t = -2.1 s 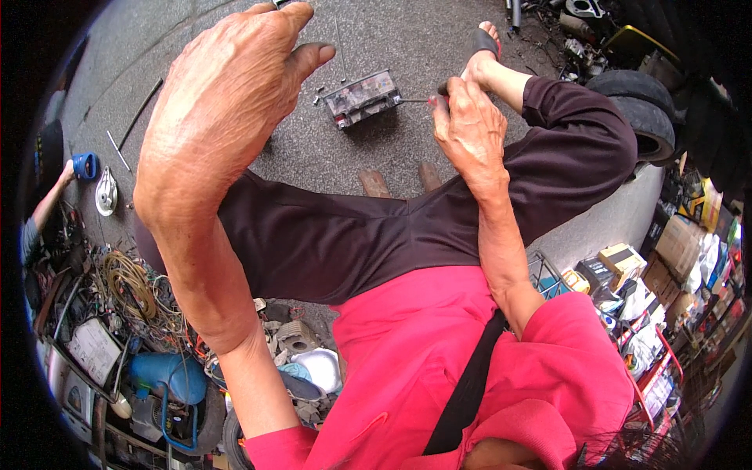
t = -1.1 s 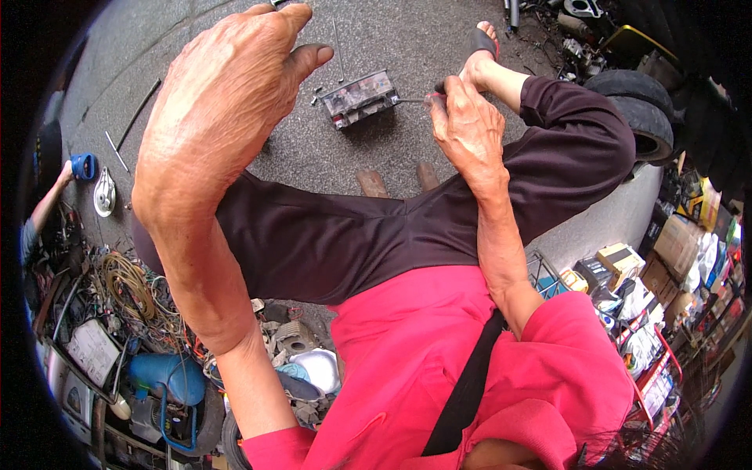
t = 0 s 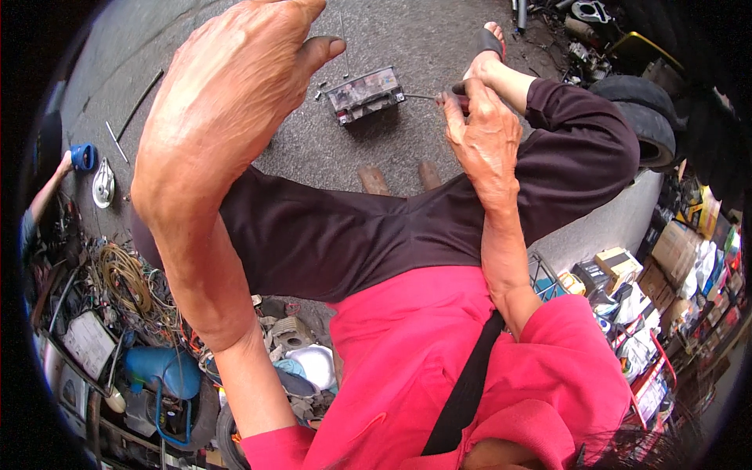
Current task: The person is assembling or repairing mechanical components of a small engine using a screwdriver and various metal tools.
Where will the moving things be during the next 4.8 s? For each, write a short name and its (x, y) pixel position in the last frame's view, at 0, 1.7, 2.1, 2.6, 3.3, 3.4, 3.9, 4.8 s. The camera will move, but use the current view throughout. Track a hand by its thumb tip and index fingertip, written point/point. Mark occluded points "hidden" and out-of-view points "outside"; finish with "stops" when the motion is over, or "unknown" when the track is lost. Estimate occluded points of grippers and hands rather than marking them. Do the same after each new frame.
red-handled screwdriver: (439, 99) (363, 128) (367, 128) (364, 128) (365, 128) (367, 127) (371, 127) (365, 129)
left hand: (333, 47)/(324, 5) (351, 41)/(318, 24) (349, 39)/(318, 20) (337, 42)/(304, 26) (341, 43)/(313, 21) (343, 41)/(316, 18) (345, 40)/(314, 22) (337, 42)/(301, 34)
right hand: (448, 98)/(465, 99) (366, 146)/(374, 132) (373, 144)/(382, 130) (380, 146)/(382, 130) (368, 133)/(379, 125) (376, 137)/(385, 128) (382, 145)/(388, 126) (378, 139)/(383, 129)

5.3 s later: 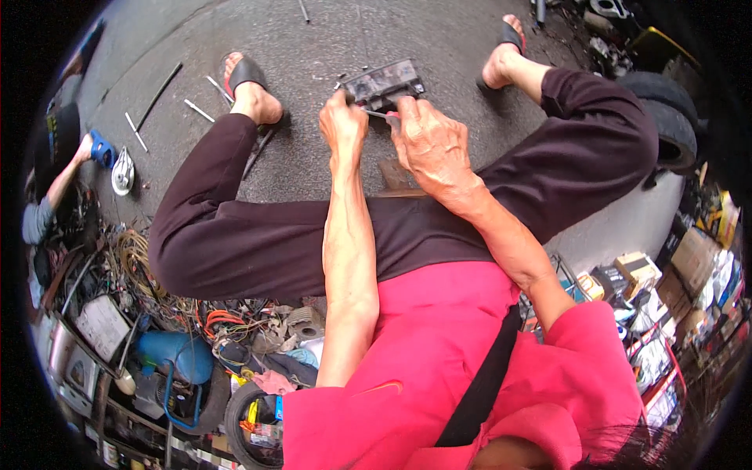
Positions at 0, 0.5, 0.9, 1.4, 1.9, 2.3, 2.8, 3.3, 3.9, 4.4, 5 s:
left hand: (355, 97)/(353, 95) (379, 110)/(366, 100) (378, 110)/(367, 101) (378, 114)/(366, 102) (366, 117)/(362, 113) (365, 115)/(359, 112) (367, 115)/(362, 110) (358, 115)/(359, 113) (357, 115)/(355, 117) (360, 115)/(357, 117) (359, 113)/(360, 113)
right hand: (404, 128)/(408, 111) (390, 128)/(401, 117) (395, 130)/(403, 114) (393, 131)/(403, 116) (397, 130)/(402, 115) (393, 127)/(402, 114) (395, 127)/(403, 114) (393, 131)/(401, 116) (387, 131)/(395, 119) (393, 135)/(399, 120) (397, 133)/(389, 107)

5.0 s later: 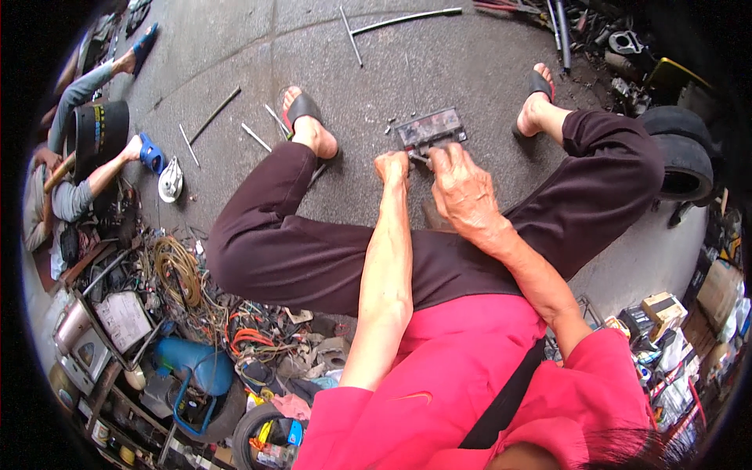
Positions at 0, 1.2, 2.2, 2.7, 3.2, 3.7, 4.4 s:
red-handled screwdriver: (428, 161) (433, 163) (466, 175) (464, 177) hidden hidden hidden
long metal T-handle socket wrench: (402, 19) (402, 19) (402, 19) (402, 19) (402, 19) (402, 19) (419, 5)
left hand: (402, 157)/(402, 158) (406, 154)/(405, 154) (378, 133)/(378, 128) (411, 136)/(411, 136) (430, 137)/(424, 136) (426, 128)/(425, 128) (365, 41)/(361, 31)
right hand: (440, 179)/(433, 154) (442, 167)/(450, 154) (459, 164)/(480, 123) (464, 163)/(485, 127) (453, 167)/(481, 135) (452, 164)/(483, 133) (455, 178)/(480, 142)

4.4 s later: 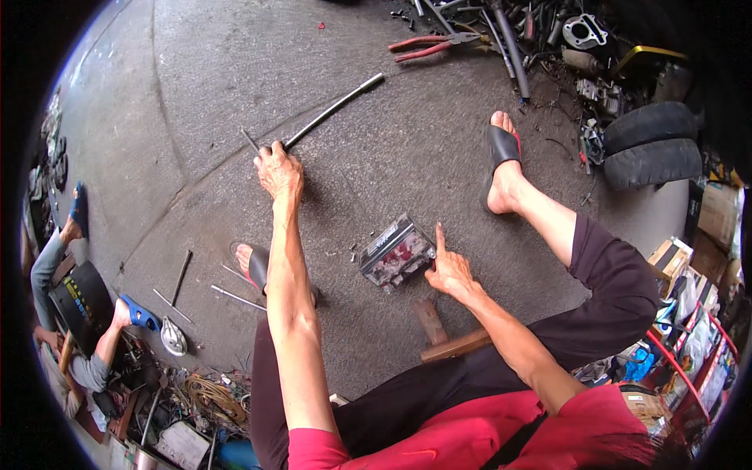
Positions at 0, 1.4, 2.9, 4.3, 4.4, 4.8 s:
red-handled screwdriver: hidden hidden hidden (442, 280) (441, 287) (438, 299)
long metal T-handle socket wrench: (329, 112) (337, 174) stops
metal T-handle socket wrench: (248, 302) (270, 279) (323, 307) (236, 463) outside (328, 391)
left hand: (288, 155)/(279, 143) (310, 306)/(304, 304) (358, 338)/(353, 336) (261, 448)/(255, 441) outside (362, 394)/(367, 370)
right hand: (434, 274)/(450, 225) (450, 245)/(462, 204) (439, 234)/(456, 205) (436, 261)/(443, 231) (429, 268)/(433, 247) (446, 399)/(440, 390)

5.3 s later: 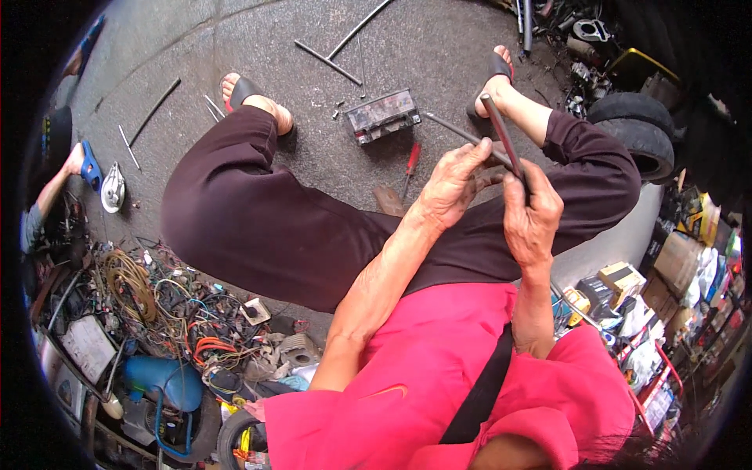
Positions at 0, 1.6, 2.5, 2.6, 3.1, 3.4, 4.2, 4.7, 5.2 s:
metal T-handle socket wrench: (472, 140) (465, 136) (465, 136) (465, 133) (464, 126) (461, 129) stops
left hand: (481, 143)/(499, 146) (455, 128)/(464, 135) (453, 125)/(471, 128) (453, 125)/(471, 129) (454, 118)/(466, 123) (457, 119)/(467, 127) stops
right hand: (511, 178)/(514, 163) (505, 165)/(507, 158) (501, 155)/(506, 143) (516, 153)/(521, 124) (494, 160)/(504, 143) (501, 149)/(510, 131) (492, 150)/(509, 146) (514, 154)/(518, 137) (507, 153)/(512, 140)

